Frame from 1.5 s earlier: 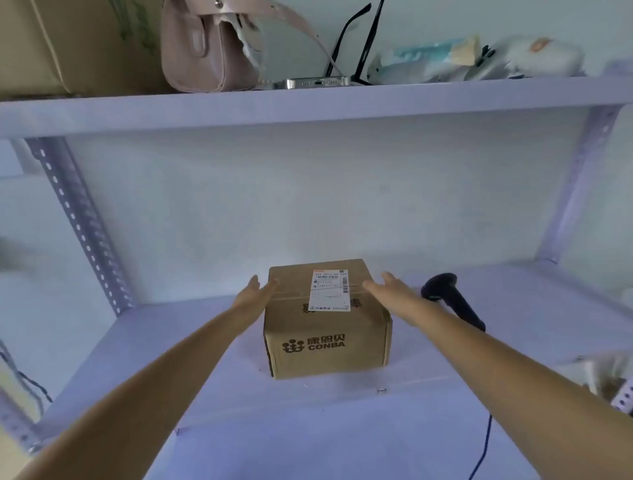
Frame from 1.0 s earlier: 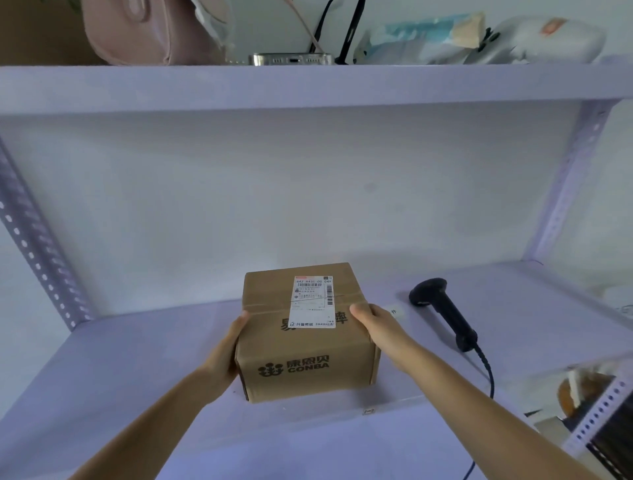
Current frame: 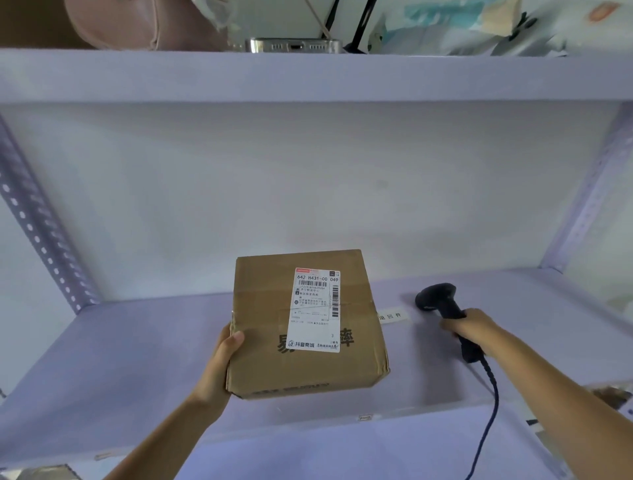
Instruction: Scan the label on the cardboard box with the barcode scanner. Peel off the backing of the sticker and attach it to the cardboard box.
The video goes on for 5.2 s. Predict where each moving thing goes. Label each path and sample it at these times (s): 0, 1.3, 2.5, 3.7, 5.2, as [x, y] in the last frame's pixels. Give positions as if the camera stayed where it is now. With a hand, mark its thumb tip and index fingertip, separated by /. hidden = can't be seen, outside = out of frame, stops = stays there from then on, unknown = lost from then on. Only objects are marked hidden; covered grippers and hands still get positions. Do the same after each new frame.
black corded barcode scanner: [452, 316] [391, 292] [453, 307] [436, 303] [450, 314]
right hand: [444, 328]/[454, 331] [418, 313]/[404, 310] [440, 307]/[444, 312] [425, 297]/[421, 285] [397, 304]/[398, 308]

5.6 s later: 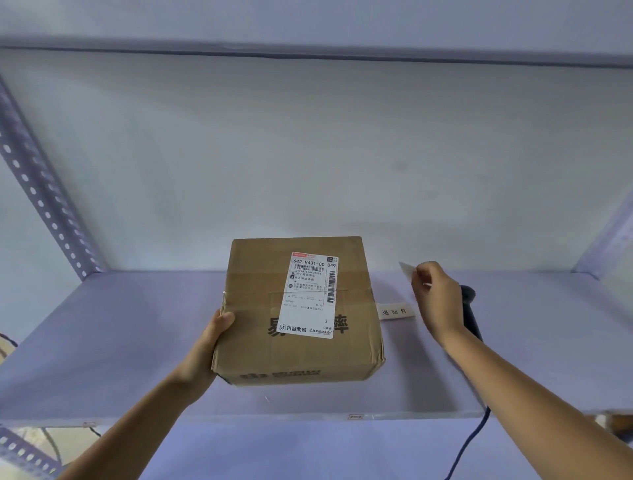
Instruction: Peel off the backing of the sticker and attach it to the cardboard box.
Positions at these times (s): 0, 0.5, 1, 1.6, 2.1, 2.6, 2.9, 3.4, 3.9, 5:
brown cardboard box with shipping label: [298, 309] [302, 316] [301, 323] stops
white sticker with Chinese characters: [409, 271] [410, 275] [333, 311] [302, 296] [334, 292] [336, 298] [339, 299] [318, 314] [323, 309] [311, 290]
left hand: [233, 314]/[259, 309] [242, 309]/[268, 315] [247, 306]/[267, 310] [288, 310]/[286, 329] [297, 310]/[305, 324] [306, 323]/[310, 328] [310, 320]/[317, 326] [312, 309]/[319, 319] [319, 312]/[325, 322] [161, 353]/[156, 361]
right hand: [418, 274]/[415, 276] [407, 275]/[409, 280] [342, 319]/[348, 332] [320, 307]/[335, 278] [317, 293]/[308, 288] [319, 299]/[305, 295] [322, 299]/[306, 294] [324, 310]/[344, 288] [326, 314]/[321, 319] [338, 287]/[333, 295]

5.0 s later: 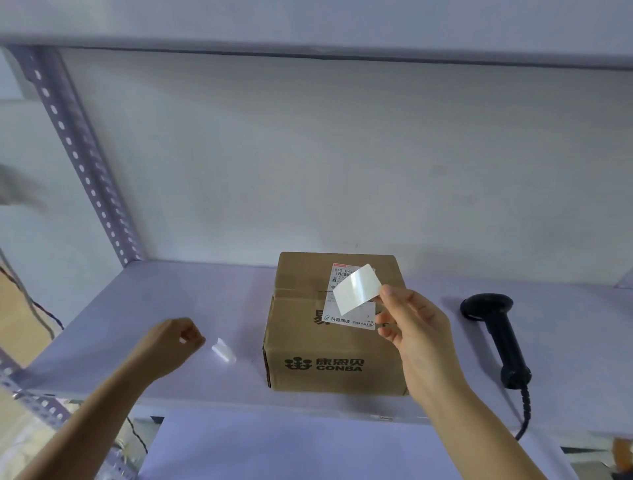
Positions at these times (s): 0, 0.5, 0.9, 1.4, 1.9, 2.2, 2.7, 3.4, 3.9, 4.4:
white sticker with Chinese characters: [356, 289] [356, 277] [363, 281] [354, 256] [350, 248] [347, 246] [342, 255] stops
left hand: [199, 341]/[195, 348] [347, 276]/[364, 288] [354, 274]/[360, 282] [330, 269]/[336, 270] [328, 254]/[327, 255] [332, 245]/[325, 240] [328, 256]/[313, 244] [325, 255]/[311, 246] [338, 270]/[340, 253] [317, 280]/[308, 262]
right hand: [381, 287]/[377, 295] [371, 281]/[367, 286] [365, 286]/[362, 292] [394, 257]/[400, 252] [379, 241]/[378, 259] [369, 246]/[373, 261] [362, 254]/[364, 268] [362, 253]/[367, 258] [346, 267]/[342, 256] [377, 280]/[379, 259]

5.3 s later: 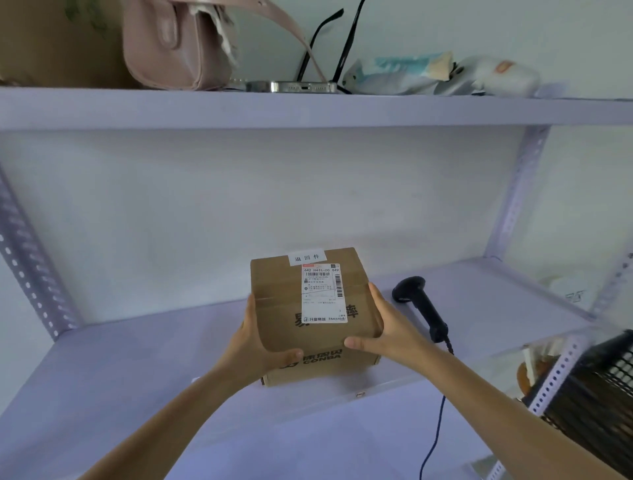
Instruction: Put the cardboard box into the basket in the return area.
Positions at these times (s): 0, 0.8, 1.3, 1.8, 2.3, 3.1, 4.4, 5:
brown cardboard box with shipping label: [314, 315] [541, 334] outside outside outside outside [613, 402] [610, 401]
white sticker with Chinese characters: [307, 257] [572, 266] outside outside outside outside [606, 364] [602, 364]
left hand: [306, 358]/[271, 288] [510, 396]/[468, 286] outside outside outside outside outside/[595, 391] outside/[598, 389]
right hand: [341, 344]/[361, 281] [571, 420]/outside outside outside outside outside outside outside

